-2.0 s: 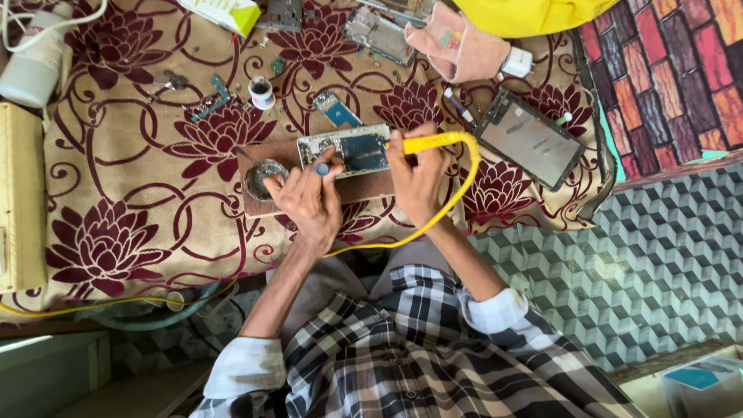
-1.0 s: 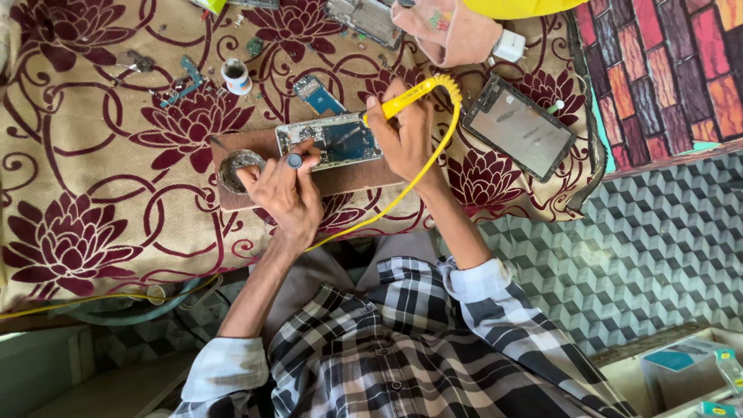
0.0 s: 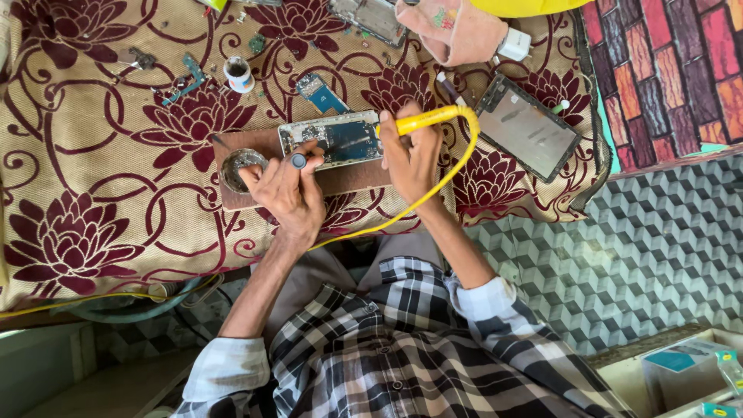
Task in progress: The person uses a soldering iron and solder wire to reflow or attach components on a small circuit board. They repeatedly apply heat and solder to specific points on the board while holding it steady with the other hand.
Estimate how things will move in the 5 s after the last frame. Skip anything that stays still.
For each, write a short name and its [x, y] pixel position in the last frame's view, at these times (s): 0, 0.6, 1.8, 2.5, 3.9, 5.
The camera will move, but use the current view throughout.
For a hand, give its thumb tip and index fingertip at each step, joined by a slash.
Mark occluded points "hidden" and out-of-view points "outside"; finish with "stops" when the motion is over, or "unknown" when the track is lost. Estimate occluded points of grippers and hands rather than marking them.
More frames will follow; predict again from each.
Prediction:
yellow soldering iron: [406, 124] [413, 141] [445, 130] [439, 146] [446, 141] [460, 135]
small grey and orange screwdriver: [300, 160] [301, 160] [306, 164] [277, 168] [287, 140] [340, 157]
large blue circuit board: [340, 140] [340, 137] [330, 133] [331, 137] [333, 151] [352, 157]
white phone chassis: [332, 142] [332, 142] [332, 142] [331, 137] [347, 164] [382, 171]
left hand: [307, 156]/[320, 158] [309, 158]/[322, 162] [310, 163]/[325, 170] [273, 165]/[287, 161] [281, 137]/[300, 151] [342, 173]/[338, 144]
right hand: [383, 117]/[390, 138] [389, 129]/[390, 147] [453, 120]/[442, 131] [448, 140]/[435, 141] [461, 134]/[447, 136] [477, 127]/[460, 143]

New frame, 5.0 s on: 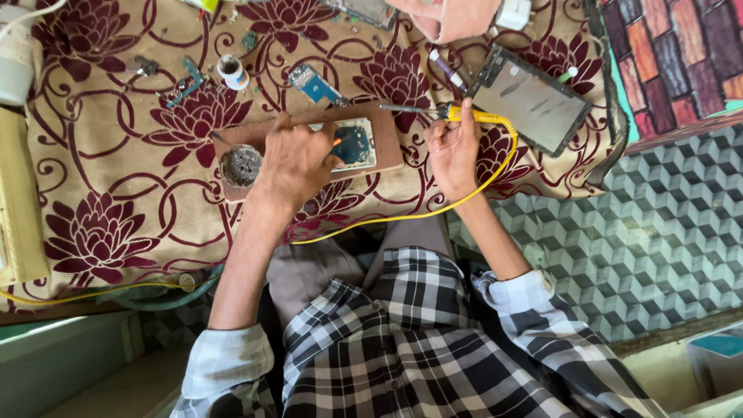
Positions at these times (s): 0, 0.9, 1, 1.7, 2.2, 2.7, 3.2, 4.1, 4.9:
small grey and orange screwdriver: [331, 144] hidden hidden [324, 105] hidden hidden hidden [307, 163] [278, 141]
large blue circuit board: [346, 144] [347, 132] [346, 128] [346, 95] [341, 86] [313, 130] [310, 127] [320, 132] [330, 127]
white phone chassis: [334, 146] [366, 134] [366, 134] [366, 134] [366, 134] [366, 134] [366, 134] [339, 137] [342, 142]
left hand: [334, 159]/[329, 131] [334, 156]/[314, 150] [345, 143]/[319, 131] [349, 112]/[337, 106] [338, 117]/[342, 116] [293, 184]/[309, 161] [338, 172]/[308, 142] [338, 163]/[301, 151] [263, 127]/[282, 133]

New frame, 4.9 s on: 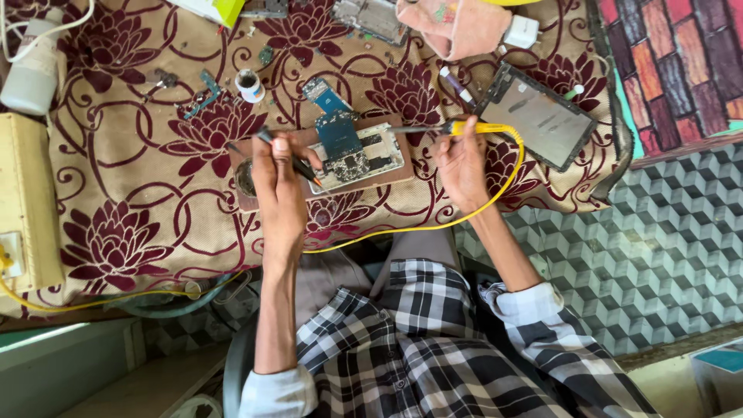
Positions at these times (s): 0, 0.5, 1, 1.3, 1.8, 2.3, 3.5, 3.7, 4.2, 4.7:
yellow soldering iron: [457, 128] [436, 139] [433, 143] [430, 143] [428, 141] [427, 146] [426, 150] [428, 152] [426, 156] [418, 159]
small grey and orange screwdriver: [290, 157] [293, 158] [293, 169] [295, 167] [300, 170] [307, 172] [303, 175] [303, 175] [304, 170] [294, 168]
large blue circuit board: [341, 143] [337, 140] [334, 143] [334, 140] [333, 138] [330, 133] [330, 138] stops
left hand: [277, 144]/[294, 149] [298, 150]/[307, 141] [298, 162]/[303, 153] [300, 163]/[305, 158] [304, 164]/[311, 153] [311, 178]/[322, 144] [307, 169]/[316, 143] [307, 168]/[316, 143] [308, 170]/[315, 138] [301, 163]/[308, 142]
right hand: [475, 122]/[455, 130] [442, 130]/[431, 132] [434, 138]/[425, 139] [433, 139]/[425, 140] [434, 131]/[428, 143] [438, 134]/[430, 143] [437, 135]/[430, 144] [440, 137]/[436, 147] [433, 143]/[433, 149] [426, 146]/[427, 153]

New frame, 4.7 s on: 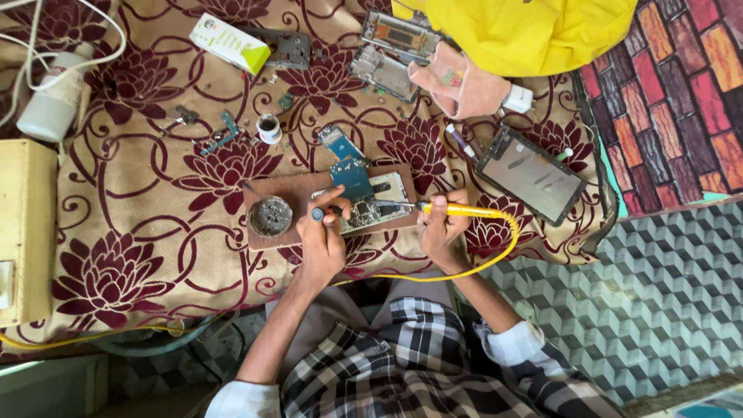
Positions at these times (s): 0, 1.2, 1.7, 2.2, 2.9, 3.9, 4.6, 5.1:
yellow soldering iron: [431, 208] [426, 157] [432, 168] [424, 178] [440, 181] [438, 163] [436, 186] [445, 177]
left hand: [329, 208]/[337, 189] [326, 204]/[335, 202] stops
right hand: [439, 197]/[439, 203] [407, 156]/[420, 163] [412, 161]/[422, 182] [400, 166]/[412, 181] [425, 172]/[434, 195] [424, 158]/[433, 178] [435, 176]/[434, 198] [443, 166]/[446, 187]

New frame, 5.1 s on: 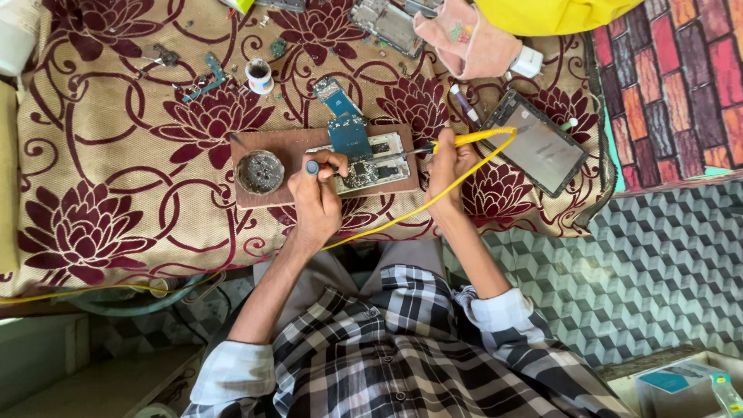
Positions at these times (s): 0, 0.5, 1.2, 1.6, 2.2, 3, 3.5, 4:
yellow soldering iron: [447, 143] [453, 170] [455, 167] [452, 165] [447, 172] stops
left hand: [327, 160]/[333, 161] [327, 165]/[337, 160] [324, 165]/[337, 167] [320, 163]/[327, 163] [324, 175]/[331, 170] [319, 169]/[328, 166] [322, 176]/[331, 167] [321, 177]/[334, 171]
right hand: [447, 130]/[448, 154] [472, 155]/[452, 165] [472, 169]/[455, 159] [467, 165]/[454, 156] [457, 162]/[443, 168] [457, 163]/[441, 168] [454, 162]/[441, 169] [453, 162]/[443, 176]

